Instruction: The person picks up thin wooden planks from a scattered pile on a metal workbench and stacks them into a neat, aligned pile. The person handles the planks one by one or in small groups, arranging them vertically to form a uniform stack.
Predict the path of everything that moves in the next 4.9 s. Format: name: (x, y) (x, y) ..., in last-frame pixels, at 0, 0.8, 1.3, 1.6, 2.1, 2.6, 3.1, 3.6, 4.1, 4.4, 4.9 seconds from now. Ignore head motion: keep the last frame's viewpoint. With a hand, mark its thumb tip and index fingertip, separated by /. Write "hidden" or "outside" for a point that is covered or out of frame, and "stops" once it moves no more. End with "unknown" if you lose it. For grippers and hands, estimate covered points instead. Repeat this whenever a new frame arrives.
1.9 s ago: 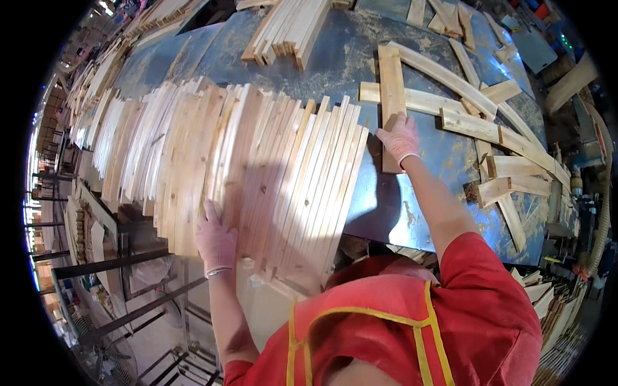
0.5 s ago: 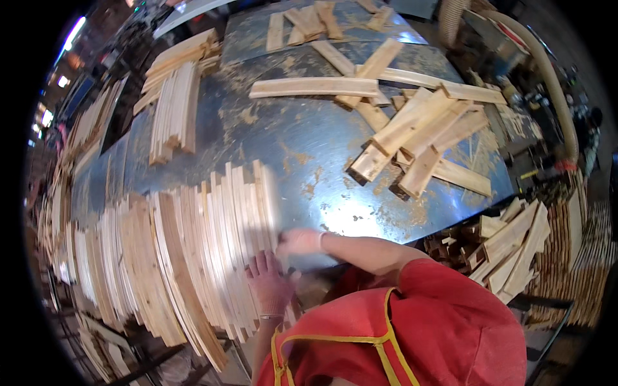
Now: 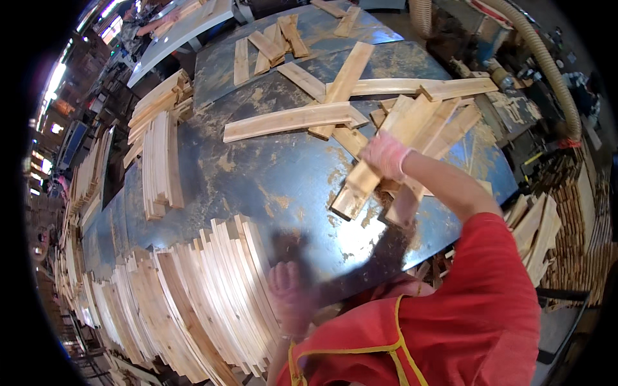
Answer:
pale wooden plank: (379, 159) (284, 253) (271, 277) (271, 277) (271, 277) (271, 277) hidden hidden hidden hidden hidden
long pale wooden plank: (290, 120) (303, 161) (278, 266) (277, 270) (277, 270) (277, 270) hidden hidden hidden hidden hidden
orange-brown wooden plank: hidden hidden (344, 172) (346, 168) (324, 193) (296, 260) hidden hidden hidden hidden hidden
light wooden plank: hidden hidden (374, 112) (374, 112) (304, 122) (288, 300) hidden hidden hidden hidden hidden
small bundle of planks: hidden hidden hidden hidden hidden hidden (293, 277) (305, 250) (255, 121) (289, 267) (276, 282)
left hand: (316, 290)/(293, 265) (317, 289)/(302, 273) (302, 308)/(280, 296) (334, 284)/(306, 265) (339, 257)/(317, 240) (330, 314)/(315, 306) (302, 342)/(308, 336) (303, 253)/(284, 263) (269, 217)/(210, 205) (291, 300)/(278, 288) (310, 305)/(289, 292)
right hand: (387, 180)/(365, 160) (331, 194)/(322, 183) (304, 279)/(298, 264) (334, 209)/(336, 180) (353, 133)/(340, 110) (311, 249)/(319, 239) (298, 250)/(302, 235) (297, 238)/(305, 225) (281, 179)/(276, 152) (327, 276)/(312, 248) (308, 292)/(293, 278)

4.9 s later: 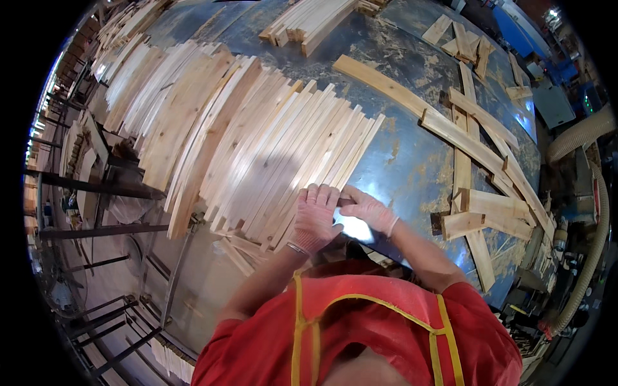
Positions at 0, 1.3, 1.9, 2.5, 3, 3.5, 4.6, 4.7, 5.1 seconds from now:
wide knotty plank: (383, 83) (403, 160) (366, 167) (368, 163) hidden hidden hidden hidden hidden
long light plank: hidden hidden (499, 155) (464, 164) (347, 197) hidden hidden hidden hidden
left hand: (334, 218)/(333, 191) (374, 228)/(373, 207) (341, 225)/(339, 195) (337, 220)/(340, 201) (225, 217)/(217, 216) (228, 210)/(235, 205) (151, 163)/(145, 154) (144, 174)/(135, 166) (206, 230)/(216, 232)
right hand: (345, 207)/(340, 186) (410, 182)/(385, 174) (425, 160)/(431, 143) (456, 147)/(455, 142) (354, 196)/(359, 196) (353, 199)/(362, 193) (353, 197)/(367, 185) (355, 198)/(363, 197) (342, 200)/(353, 204)

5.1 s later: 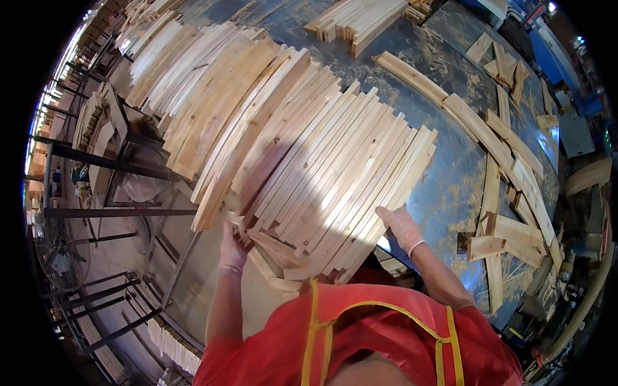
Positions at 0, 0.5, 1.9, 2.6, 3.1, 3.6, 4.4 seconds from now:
large bundle of planks: (338, 183) (386, 182) (373, 3) outside stops
smooth tan plank: (415, 80) (415, 80) (415, 80) (426, 106) (382, 162) (314, 132) (314, 132)
left hand: (230, 223)/(239, 225) (325, 244)/(323, 234) outside (351, 31)/(350, 18) (345, 189)/(337, 184) (318, 104)/(323, 87) outside
right hand: (379, 209)/(387, 214) (429, 191)/(435, 187) (408, 1)/(407, 9) (418, 121)/(424, 98) (425, 147)/(431, 122) (409, 107)/(414, 92) (385, 117)/(391, 103)

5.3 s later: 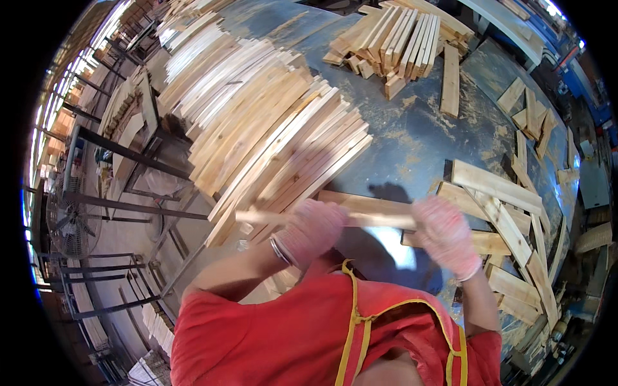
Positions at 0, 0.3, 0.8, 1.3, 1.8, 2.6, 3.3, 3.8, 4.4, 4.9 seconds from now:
brownish wooden plank: (377, 208) (377, 208) (392, 239) (398, 252) (345, 226) hidden hidden hidden hidden hidden
pale knotty plank: hidden hidden hidden (397, 184) (397, 184) (324, 205) hidden hidden hidden hidden
pale wooden plank: hidden hidden (435, 148) (435, 148) (435, 148) (428, 187) (308, 208) hidden hidden hidden
tan wooden plank: hidden hidden hidden hidden hidden hidden (395, 258) (333, 228) (313, 214) (313, 214)
streaked wooden plank: hidden hidden hidden hidden hidden hidden (473, 237) (385, 193) (385, 204) (372, 195)
wide light plank: hidden hidden hidden hidden hidden hidden hidden hidden (477, 209) (436, 226)
left hand: (332, 231)/(333, 221) (266, 187)/(262, 163) (359, 190)/(369, 162) (348, 254)/(362, 231) (300, 245)/(307, 226) (311, 238)/(311, 227) (332, 253)/(333, 237) (304, 258)/(299, 253) (384, 238)/(366, 209) (351, 251)/(337, 215)
right hand: (428, 233)/(422, 201) (522, 239)/(561, 175) (572, 167)/(590, 88) (453, 220)/(468, 193) (416, 248)/(428, 238) (398, 219)/(411, 193) (408, 261)/(398, 249) (433, 240)/(442, 207) (487, 226)/(504, 201) (439, 259)/(439, 247)

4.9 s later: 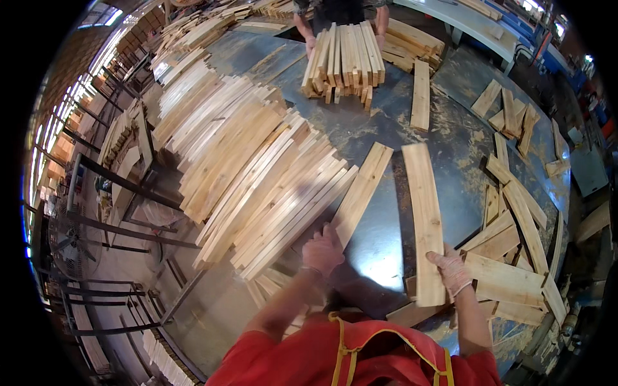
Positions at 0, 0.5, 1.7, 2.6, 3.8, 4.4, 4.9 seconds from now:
streaked wooden plank: (358, 198) (276, 204) hidden hidden hidden hidden hidden
wide light plank: (425, 222) (333, 211) (325, 213) hidden hidden hidden hidden
pale wooden plank: hidden hidden (416, 258) (319, 221) hidden hidden hidden
light wooden plank: hidden (482, 264) (464, 218) (328, 228) hidden hidden hidden
tan wooden plank: hidden hidden hidden (477, 244) (366, 225) (329, 224) (329, 224)
plank with dark knots: hidden hidden hidden hidden (433, 231) (364, 213) (415, 211)
left hand: (344, 256)/(328, 223) (244, 242)/(237, 225) (368, 279)/(376, 254) (315, 272)/(318, 245) (345, 278)/(348, 268) (342, 258)/(352, 245) (398, 246)/(399, 243)
right hand: (431, 253)/(431, 243) (313, 258)/(332, 233) (468, 231)/(473, 216) (438, 266)/(439, 231) (429, 261)/(439, 247) (364, 257)/(352, 243) (444, 241)/(449, 227)

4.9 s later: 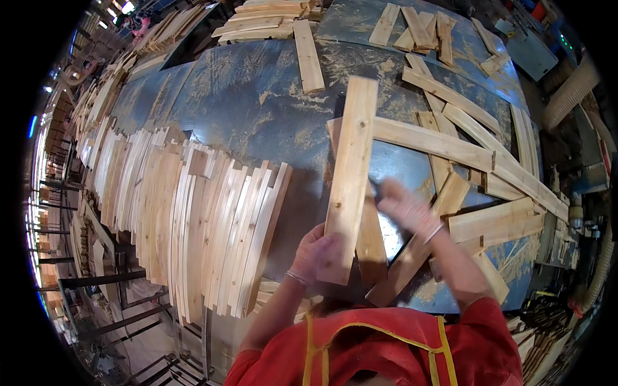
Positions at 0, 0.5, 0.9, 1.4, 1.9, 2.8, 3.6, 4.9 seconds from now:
plank with dark knots: (350, 179) (314, 179) (334, 167) (379, 85) (418, 17) stops
brown wooden plank: (365, 217) (365, 217) (365, 217) (331, 194) (307, 241) (278, 230) (274, 249) hidden
long pale wooden plank: (420, 140) (377, 153) stops
wide tan plank: hidden hidden hidden hidden (333, 219) (333, 219) (352, 196) (351, 214)
left hand: (333, 233)/(337, 227) (303, 225)/(306, 227) (317, 234)/(317, 225) (332, 252)/(325, 241) (307, 259)/(311, 255) (269, 270)/(256, 250) (339, 277)/(335, 257) (353, 263)/(355, 254)
right hand: (383, 206)/(386, 185) (410, 186)/(416, 157) (328, 269)/(320, 256) (347, 223)/(359, 183) (322, 274)/(321, 258) (411, 194)/(417, 176) (366, 222)/(355, 217) (375, 187)/(380, 161)

